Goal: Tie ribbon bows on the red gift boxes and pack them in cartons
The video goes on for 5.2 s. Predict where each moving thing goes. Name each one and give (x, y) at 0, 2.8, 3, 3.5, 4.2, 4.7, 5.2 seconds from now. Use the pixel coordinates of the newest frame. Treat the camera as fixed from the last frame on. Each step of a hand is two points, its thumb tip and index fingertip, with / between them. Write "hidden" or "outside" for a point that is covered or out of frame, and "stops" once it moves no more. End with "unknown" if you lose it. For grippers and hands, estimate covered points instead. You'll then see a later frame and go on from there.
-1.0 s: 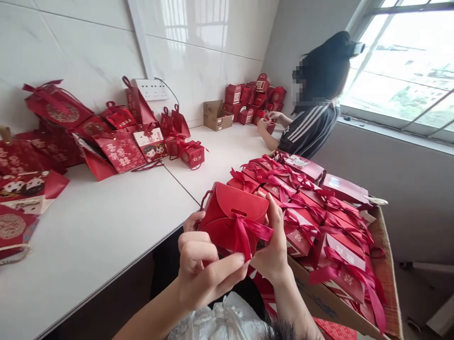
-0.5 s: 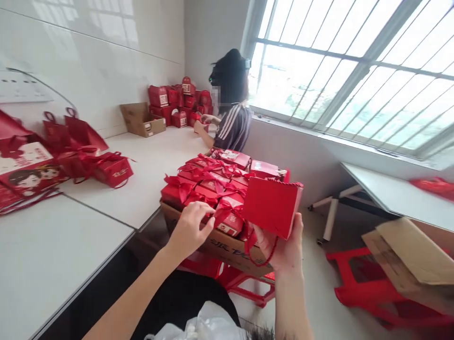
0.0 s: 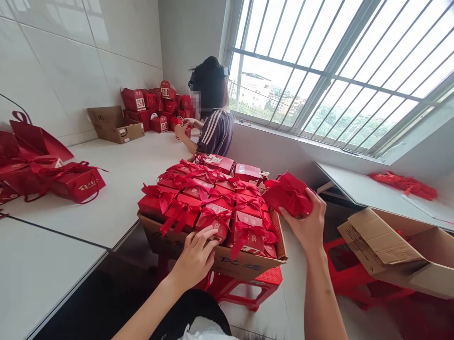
right hand: (281, 207)/(305, 189) outside outside outside outside outside outside

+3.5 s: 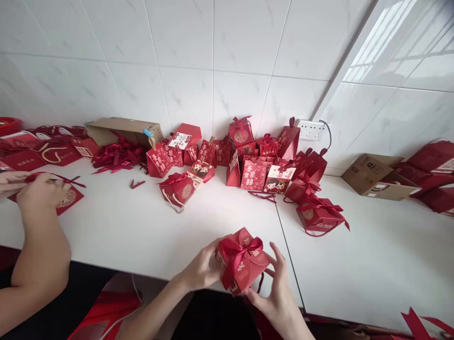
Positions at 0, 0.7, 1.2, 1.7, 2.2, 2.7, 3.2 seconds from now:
red gift box with bow and white label: (241, 261) (170, 233) (147, 185) (152, 183) stops
red gift box with ribbon and beige rope handles: (178, 189) (178, 189) (178, 189) (176, 191) (181, 190) (216, 238) (257, 262)
left hand: (232, 271)/(236, 239) (166, 260)/(147, 224) (157, 191)/(132, 183) (181, 205)/(161, 194) (182, 199)/(161, 183) (224, 258)/(197, 236) (223, 308)/(231, 313)
right hand: (248, 285)/(271, 245) (221, 271)/(225, 240) (226, 260)/(222, 255) (225, 259)/(222, 255) (227, 261)/(221, 257) (257, 269)/(251, 260) (313, 266)/(299, 262)

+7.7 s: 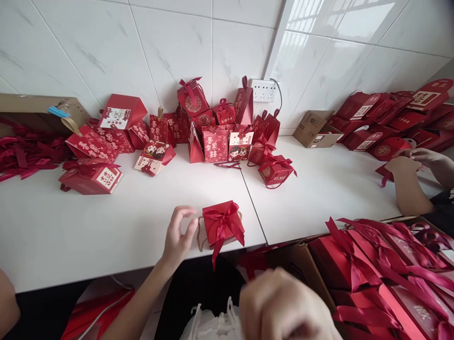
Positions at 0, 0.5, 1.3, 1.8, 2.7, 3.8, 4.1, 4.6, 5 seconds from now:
red gift box with ribbon and beige rope handles: (222, 225) (222, 224) (215, 245) (216, 244) (220, 231) stops
left hand: (196, 219)/(198, 217) (212, 255)/(208, 265) (201, 152)/(223, 146) (117, 151)/(125, 189) (202, 226)/(193, 242) (201, 226)/(189, 238) (203, 233)/(189, 242) (201, 229)/(189, 238) (200, 221)/(195, 231)

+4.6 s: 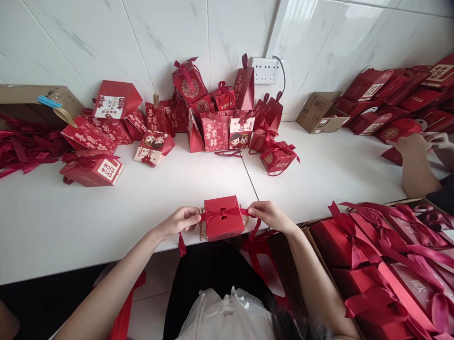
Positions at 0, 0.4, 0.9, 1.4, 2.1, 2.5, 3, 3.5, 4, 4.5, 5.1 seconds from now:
left hand: (204, 215)/(193, 224) (203, 208)/(198, 217) (208, 215)/(208, 210) (209, 215)/(205, 222) (223, 199)/(226, 201) (215, 204)/(221, 207) (222, 212)/(220, 210) (225, 207)/(224, 207) (224, 208)/(224, 207) (211, 215)/(212, 214) (216, 215)/(214, 212)
right hand: (246, 209)/(250, 218) (240, 209)/(235, 214) (227, 206)/(218, 203) (223, 206)/(225, 201) (223, 211)/(224, 189) (222, 210)/(227, 189) (227, 210)/(230, 209) (235, 206)/(232, 208) (233, 216)/(231, 215) (255, 215)/(244, 219) (247, 208)/(246, 216)

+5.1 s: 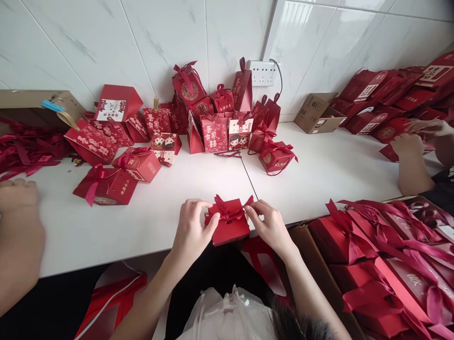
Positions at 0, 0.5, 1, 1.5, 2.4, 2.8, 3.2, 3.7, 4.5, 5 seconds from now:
red gift box with ribbon and beige rope handles: (229, 222) (233, 223) (229, 221) (229, 222) (229, 222) (228, 222) (228, 222) (229, 222) (220, 228) (223, 230)
left hand: (217, 213)/(214, 211) (229, 214)/(228, 213) (215, 222)/(208, 229) (214, 219)/(205, 234) (211, 223)/(201, 231) (205, 216)/(203, 220) (213, 200)/(214, 204) (219, 192)/(215, 200) (219, 195)/(215, 203) (215, 212)/(214, 212)
right hand: (247, 207)/(246, 214) (230, 192)/(231, 199) (239, 216)/(246, 219) (243, 212)/(251, 220) (249, 212)/(254, 220) (256, 221)/(251, 213) (251, 235)/(249, 221) (239, 197)/(238, 200) (227, 199)/(228, 193) (218, 206)/(219, 208)

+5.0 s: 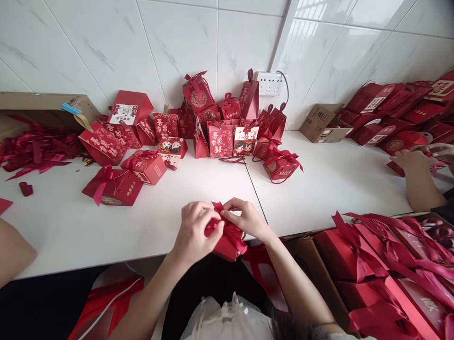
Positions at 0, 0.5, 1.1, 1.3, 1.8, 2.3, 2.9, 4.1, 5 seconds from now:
left hand: (219, 218)/(218, 218) (222, 227)/(222, 232) (223, 227)/(223, 231) (223, 227)/(223, 232) (223, 227)/(222, 229) (210, 226)/(206, 233) (210, 226)/(199, 238) (216, 205)/(219, 210) (218, 210)/(215, 214)
right hand: (221, 212)/(222, 214) (224, 203)/(225, 207) (242, 213)/(246, 218) (235, 204)/(239, 209) (238, 201)/(240, 204) (239, 239)/(254, 256) (245, 229)/(251, 244) (255, 240)/(247, 228) (226, 207)/(229, 214)

